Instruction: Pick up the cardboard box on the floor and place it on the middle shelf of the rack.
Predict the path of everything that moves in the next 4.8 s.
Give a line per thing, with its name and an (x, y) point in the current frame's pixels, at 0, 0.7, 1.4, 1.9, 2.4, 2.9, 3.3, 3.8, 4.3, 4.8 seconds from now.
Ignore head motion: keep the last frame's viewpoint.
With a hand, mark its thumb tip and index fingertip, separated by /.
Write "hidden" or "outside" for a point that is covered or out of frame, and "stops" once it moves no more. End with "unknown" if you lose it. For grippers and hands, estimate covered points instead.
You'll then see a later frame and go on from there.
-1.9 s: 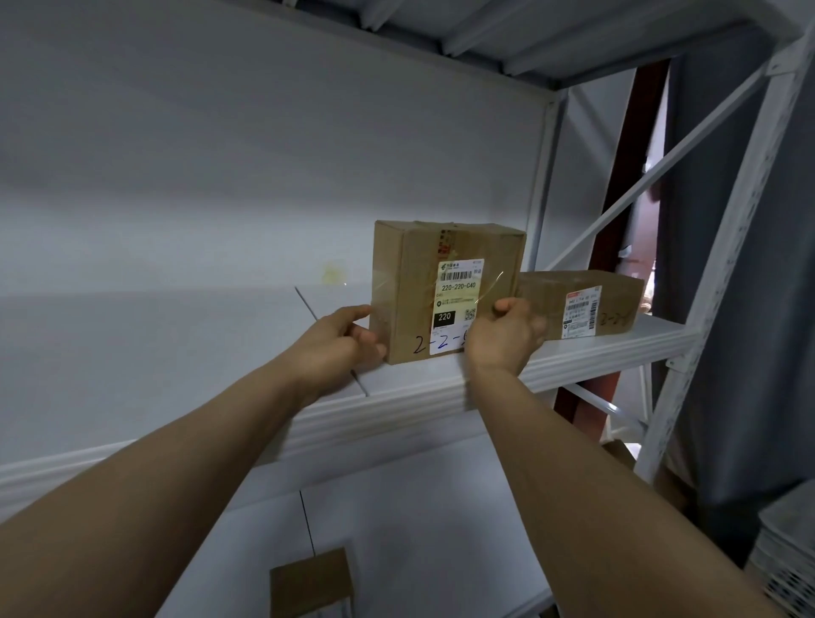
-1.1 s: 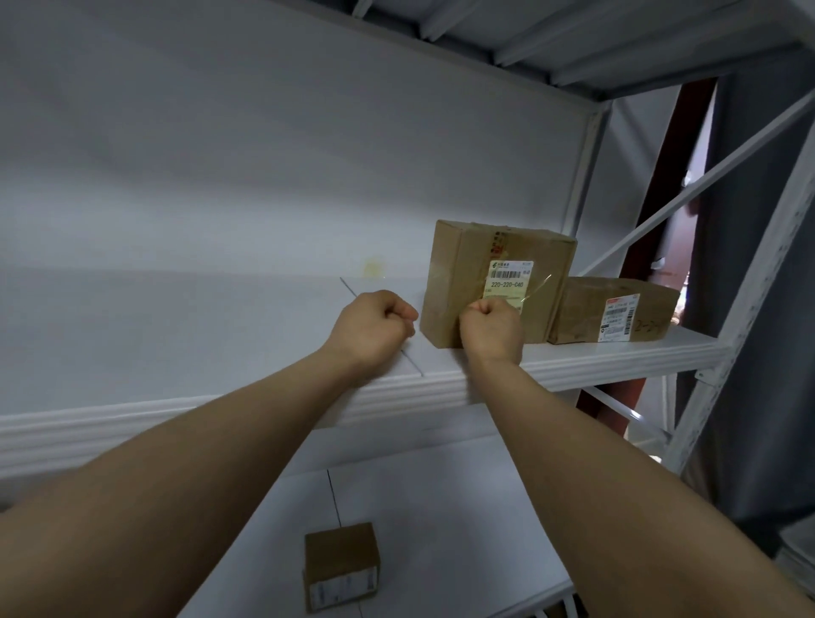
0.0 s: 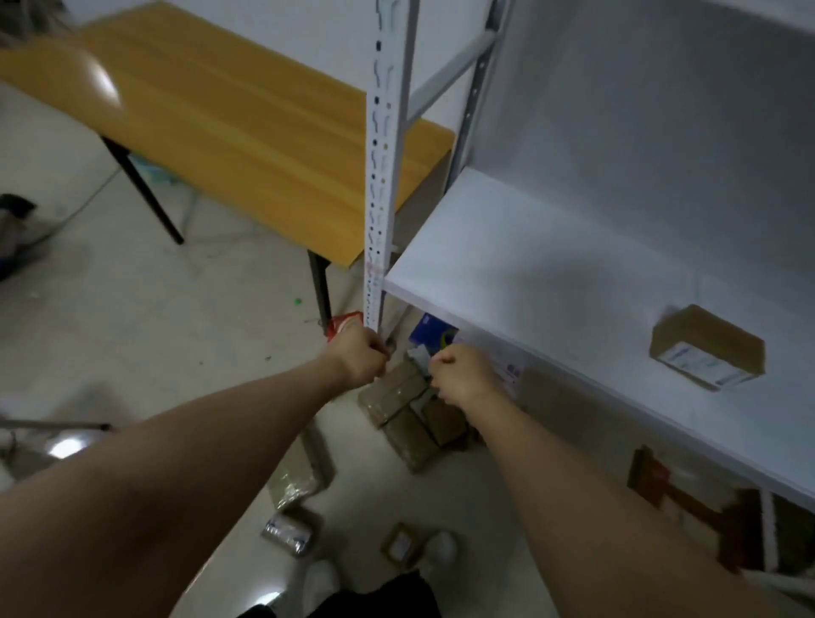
large tape-wrapped cardboard box marked 2-2-1: (295, 469) (295, 469) (306, 462) (322, 405) (232, 144) hidden hidden hidden hidden outside
left hand: (381, 360)/(385, 364) (291, 473)/(291, 476) (288, 449)/(300, 460) (252, 390)/(273, 405) (121, 44)/(165, 87) unknown
right hand: (437, 364)/(433, 379) (335, 462)/(334, 467) (310, 450)/(320, 449) (333, 358)/(348, 369) outside/(320, 88) unknown

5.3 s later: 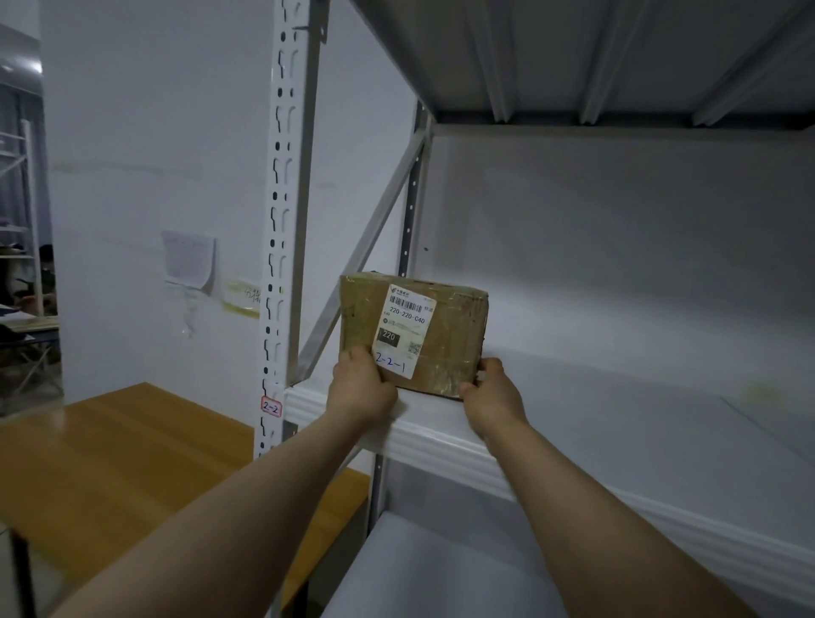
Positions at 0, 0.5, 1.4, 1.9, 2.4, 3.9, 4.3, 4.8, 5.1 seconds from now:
small yellow-brown box marked 2-3-7: outside outside outside outside outside (179, 584) (141, 502) (440, 418) (736, 509)
left hand: (382, 385)/(372, 360) (369, 404)/(366, 372) outside outside outside (122, 531)/(215, 540) (169, 460)/(214, 446) (432, 425)/(432, 350) (673, 517)/(632, 396)
right hand: (467, 380)/(470, 366) (463, 382)/(459, 375) outside outside outside (246, 496)/(278, 509) (255, 469)/(282, 465) (500, 413)/(522, 416) (724, 463)/(718, 458)

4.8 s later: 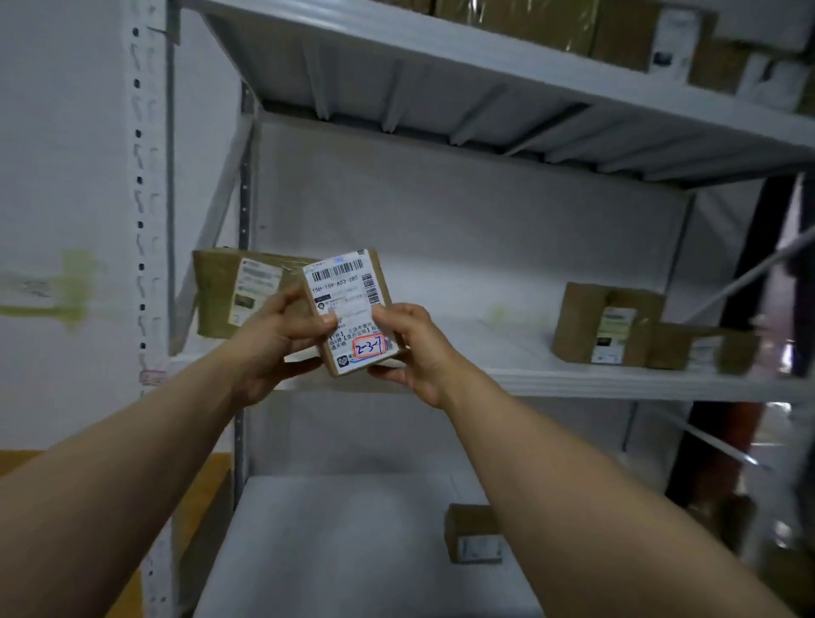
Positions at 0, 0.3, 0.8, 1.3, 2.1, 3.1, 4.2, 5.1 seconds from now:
small yellow-brown box marked 2-3-7: (350, 311) (456, 327) (546, 483) (584, 504) (605, 527) stops
left hand: (337, 326)/(324, 292) (444, 346)/(426, 302) (529, 487)/(528, 467) (567, 523)/(549, 486) (577, 526)/(571, 507) (482, 522)/(487, 530) outside outside
right hand: (369, 316)/(378, 321) (460, 321)/(462, 326) (554, 468)/(546, 429) (597, 517)/(583, 482) (596, 525)/(604, 508) (503, 527)/(505, 541) outside outside

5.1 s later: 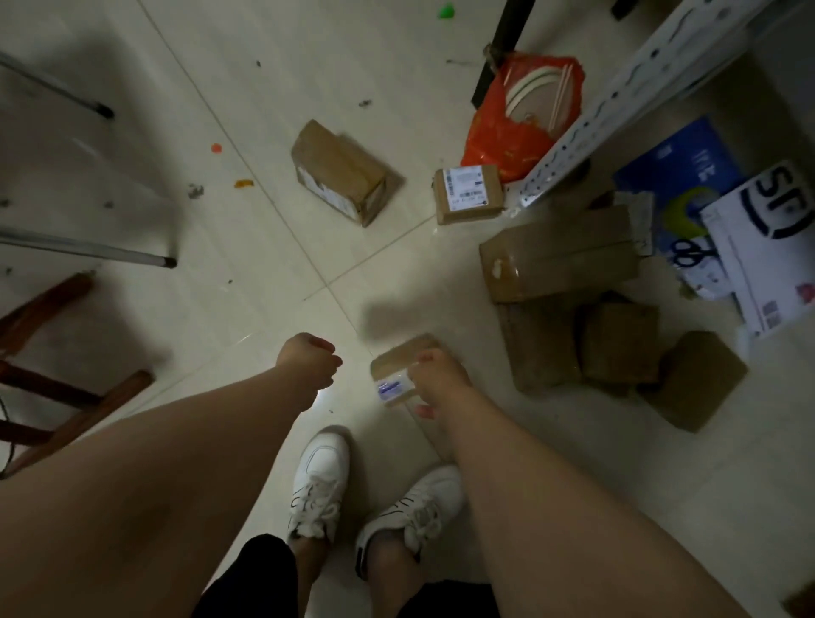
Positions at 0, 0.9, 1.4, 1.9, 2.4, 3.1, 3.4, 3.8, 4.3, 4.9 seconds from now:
small cardboard box marked 2-3-3: (404, 371) (493, 342) hidden hidden hidden hidden hidden hidden hidden hidden
left hand: (319, 357)/(333, 356) (488, 382)/(456, 313) unknown
right hand: (413, 369)/(409, 361) (509, 291)/(511, 313) unknown

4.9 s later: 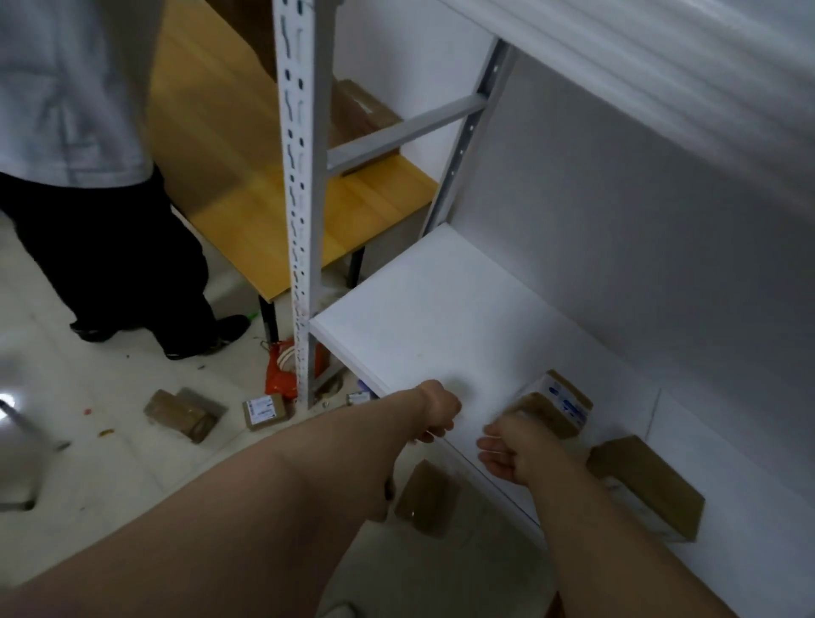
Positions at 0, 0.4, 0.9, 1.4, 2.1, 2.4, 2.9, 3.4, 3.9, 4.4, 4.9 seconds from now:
taped cardboard box marked 2-3-1: (180, 415) (180, 415) (180, 415) (169, 410) (205, 436) (199, 384) (197, 301) (358, 346) (427, 304) (426, 294) (426, 294)
left hand: (457, 405)/(452, 418) (269, 407)/(267, 414) (204, 437)/(207, 440) (185, 439)/(209, 403) (177, 416)/(174, 407) (137, 357)/(147, 364) (72, 267)/(119, 275) (293, 323)/(319, 279) (390, 275)/(394, 267) (391, 267)/(380, 258) (340, 329)/(341, 333)
right hand: (488, 434)/(482, 436) (289, 411)/(283, 413) (232, 429)/(228, 429) (229, 430)/(224, 431) (227, 437)/(231, 436) (206, 364)/(211, 374) (171, 316)/(191, 288) (322, 352)/(381, 313) (419, 291)/(448, 294) (427, 271)/(443, 292) (394, 331)/(382, 348)

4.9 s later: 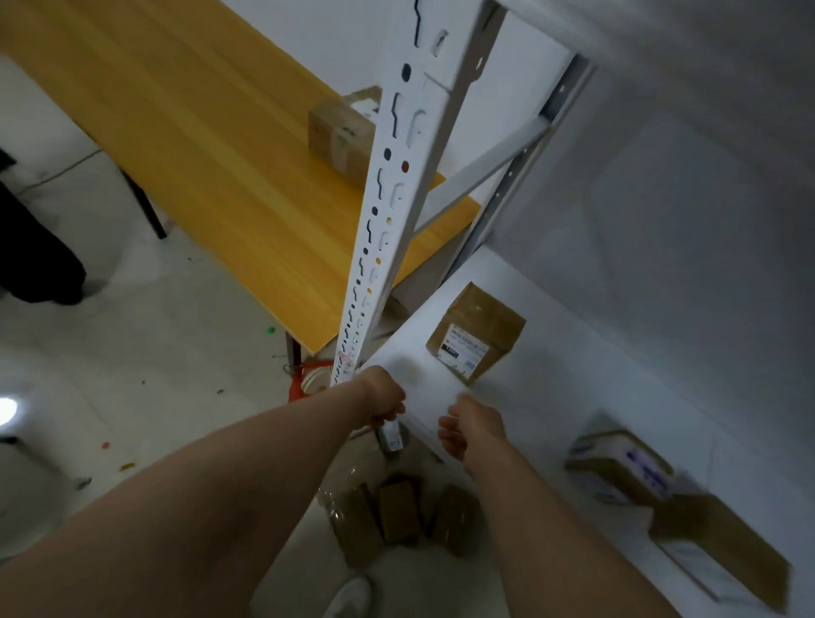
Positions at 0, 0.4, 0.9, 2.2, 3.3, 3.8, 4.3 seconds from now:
small flat cardboard box marked 2-3-6: (289, 437) (289, 437) (289, 437) (344, 450) (363, 447) (385, 463) (419, 547)
left hand: (401, 395)/(401, 397) (320, 469)/(315, 472) (284, 470)/(287, 463) (331, 440)/(342, 445) (356, 438)/(358, 422) (373, 475)/(388, 447) (398, 565)/(422, 516)
right hand: (459, 395)/(446, 414) (354, 470)/(347, 471) (312, 454)/(308, 456) (352, 443)/(353, 434) (368, 465)/(365, 451) (388, 473)/(405, 446) (431, 568)/(466, 522)

